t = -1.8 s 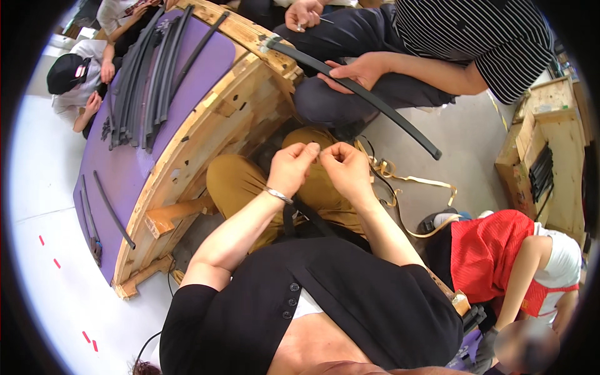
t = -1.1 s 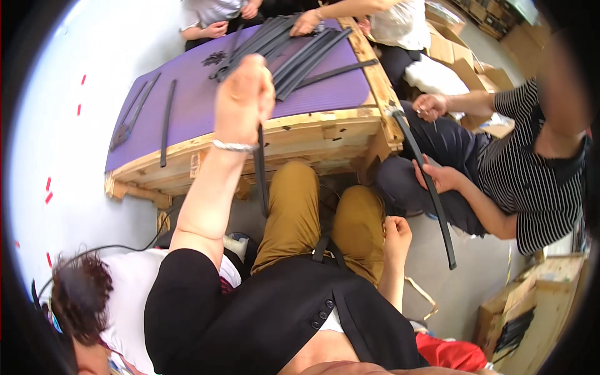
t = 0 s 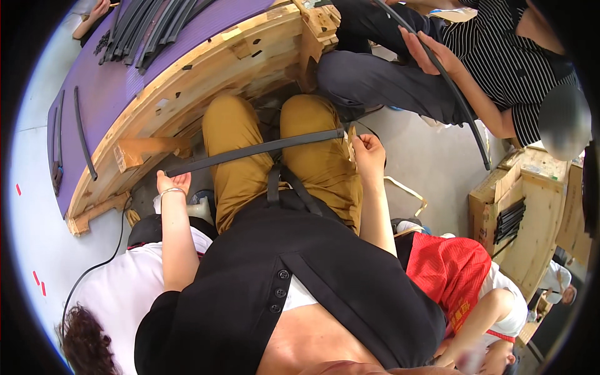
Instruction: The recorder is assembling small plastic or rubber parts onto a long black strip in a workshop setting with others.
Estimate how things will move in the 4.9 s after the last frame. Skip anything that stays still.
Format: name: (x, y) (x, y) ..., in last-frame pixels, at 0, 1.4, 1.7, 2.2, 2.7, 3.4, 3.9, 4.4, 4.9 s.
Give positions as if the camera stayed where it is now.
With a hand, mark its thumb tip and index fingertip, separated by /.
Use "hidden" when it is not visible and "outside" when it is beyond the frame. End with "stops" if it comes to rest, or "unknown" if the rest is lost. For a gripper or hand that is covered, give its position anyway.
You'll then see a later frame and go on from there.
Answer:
long curved black strip: (258, 149) (234, 149) (234, 149) (234, 149) (234, 149) (234, 149) (314, 139) (187, 166) (223, 158)
black tape with yellow backing: (354, 150) (380, 148) (378, 151) (370, 145) (368, 156) (364, 152) (388, 152) (388, 177) (386, 176)
left hand: (157, 168)/(172, 168) (109, 49)/(108, 38) (115, 43)/(117, 36) (92, 64)/(94, 61) (136, 74)/(136, 68) (143, 72)/(147, 70) (330, 126)/(329, 128) (335, 130)/(331, 128) (331, 134)/(334, 128)
right hand: (355, 136)/(357, 138) (404, 154)/(405, 159) (401, 149)/(402, 155) (392, 140)/(394, 147) (384, 140)/(386, 146) (378, 143)/(377, 145) (360, 143)/(360, 144) (342, 139)/(350, 136) (340, 139)/(346, 137)

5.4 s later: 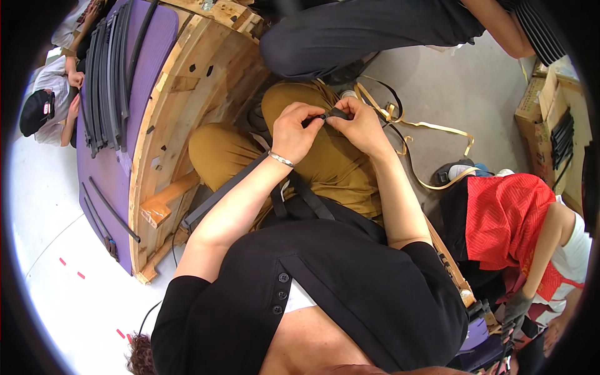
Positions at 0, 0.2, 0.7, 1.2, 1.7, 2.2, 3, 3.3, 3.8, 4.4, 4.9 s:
long curved black strip: (246, 172) (246, 172) (247, 172) (312, 128) (321, 119) (291, 144) (315, 114) (314, 127) (319, 115) (322, 114) (291, 142)
left hand: (319, 121)/(320, 112) (320, 121)/(320, 113) (320, 120)/(321, 112) (309, 112)/(309, 109) (319, 120)/(314, 118) (317, 114)/(322, 119) (315, 106)/(320, 112) (320, 112)/(325, 118) (322, 119)/(326, 120) (325, 117)/(326, 121) (316, 116)/(324, 117)

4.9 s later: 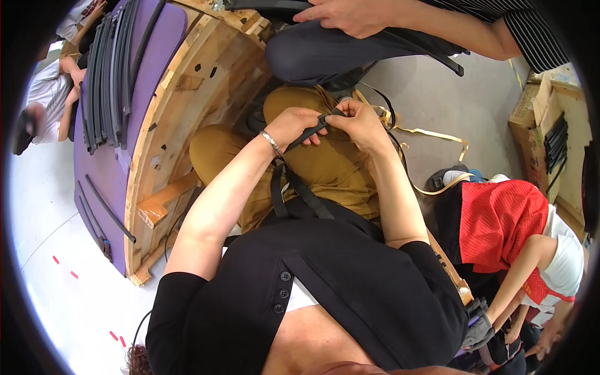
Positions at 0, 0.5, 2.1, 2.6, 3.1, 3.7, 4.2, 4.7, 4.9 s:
long curved black strip: (292, 145) (290, 149) (309, 138) (311, 135) (324, 119) (323, 117) (326, 120) (317, 132) (307, 137)

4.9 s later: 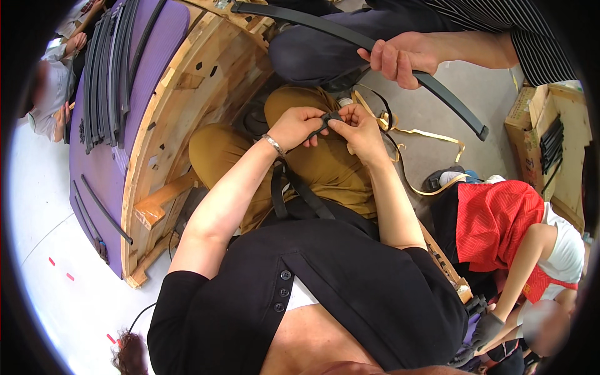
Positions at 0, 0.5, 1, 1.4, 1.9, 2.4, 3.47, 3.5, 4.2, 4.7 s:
long curved black strip: (307, 138) (313, 136) (317, 136) (319, 126) (311, 138) (311, 132) (320, 128) (321, 128) (322, 129) (302, 135)
black tape with yellow backing: (397, 153) (398, 153) (399, 155) (399, 147) (401, 162) (397, 153) (393, 152) (394, 152) (400, 153) (404, 164)
left hand: (322, 121)/(328, 123) (323, 119)/(329, 122) (324, 122)/(327, 123) (323, 115)/(327, 119) (320, 123)/(326, 126) (321, 116)/(328, 118) (323, 121)/(329, 123) (323, 121)/(329, 123) (322, 120)/(330, 123) (322, 108)/(326, 119)

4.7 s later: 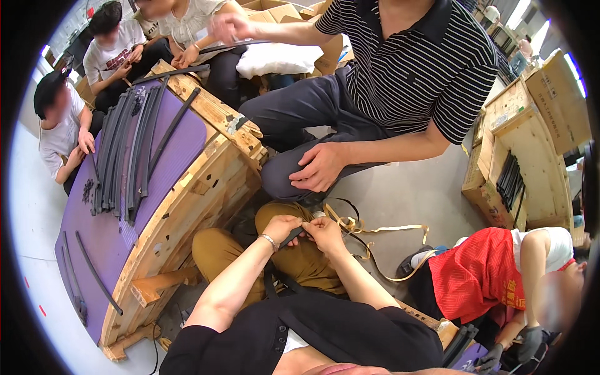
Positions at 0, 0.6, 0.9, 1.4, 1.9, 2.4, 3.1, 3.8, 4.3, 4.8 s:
long curved black strip: (286, 240) (271, 237) (271, 239) (280, 229) (275, 233) (287, 211) (276, 208) (261, 204) (285, 204) (317, 223)
black tape with yellow backing: (368, 251) (351, 234) (351, 237) (350, 237) (354, 243) (349, 229) (352, 238) (347, 235) (366, 239) (363, 234)
left hand: (300, 218)/(303, 227) (289, 210)/(292, 215) (290, 211)/(291, 217) (288, 209)/(288, 214) (287, 207)/(291, 214) (290, 216)/(293, 213) (284, 208)/(284, 216) (269, 205)/(264, 206) (293, 206)/(280, 207) (313, 236)/(307, 232)
right hand: (304, 223)/(309, 225) (297, 221)/(300, 215) (296, 223)/(301, 216) (295, 220)/(299, 223) (296, 216)/(297, 221) (297, 216)/(299, 220) (289, 212)/(291, 214) (303, 219)/(306, 220) (315, 205)/(318, 206) (310, 229)/(323, 219)

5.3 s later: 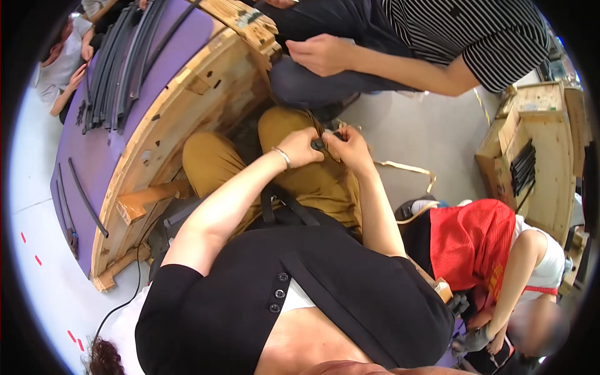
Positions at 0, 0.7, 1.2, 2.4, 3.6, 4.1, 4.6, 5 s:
long curved black strip: (192, 208) (213, 163) (216, 160) (270, 192) (86, 170) (84, 191) stops
black tape with yellow backing: (347, 133) (340, 151) (344, 149) (352, 156) (354, 145) (343, 156) (374, 195) (372, 180)
left hand: (322, 154)/(315, 139) (252, 45)/(252, 47) (259, 45)/(259, 47) (305, 163)/(289, 143) (90, 173)/(87, 181) (82, 137)/(77, 137) (354, 162)/(358, 127) (353, 150)/(353, 141)
right hand: (326, 136)/(333, 138) (336, 126)/(342, 128) (339, 126)/(346, 127) (352, 128)/(355, 131) (363, 138)/(369, 142) (350, 122)/(353, 119) (391, 142)/(382, 122) (376, 131)/(362, 110)

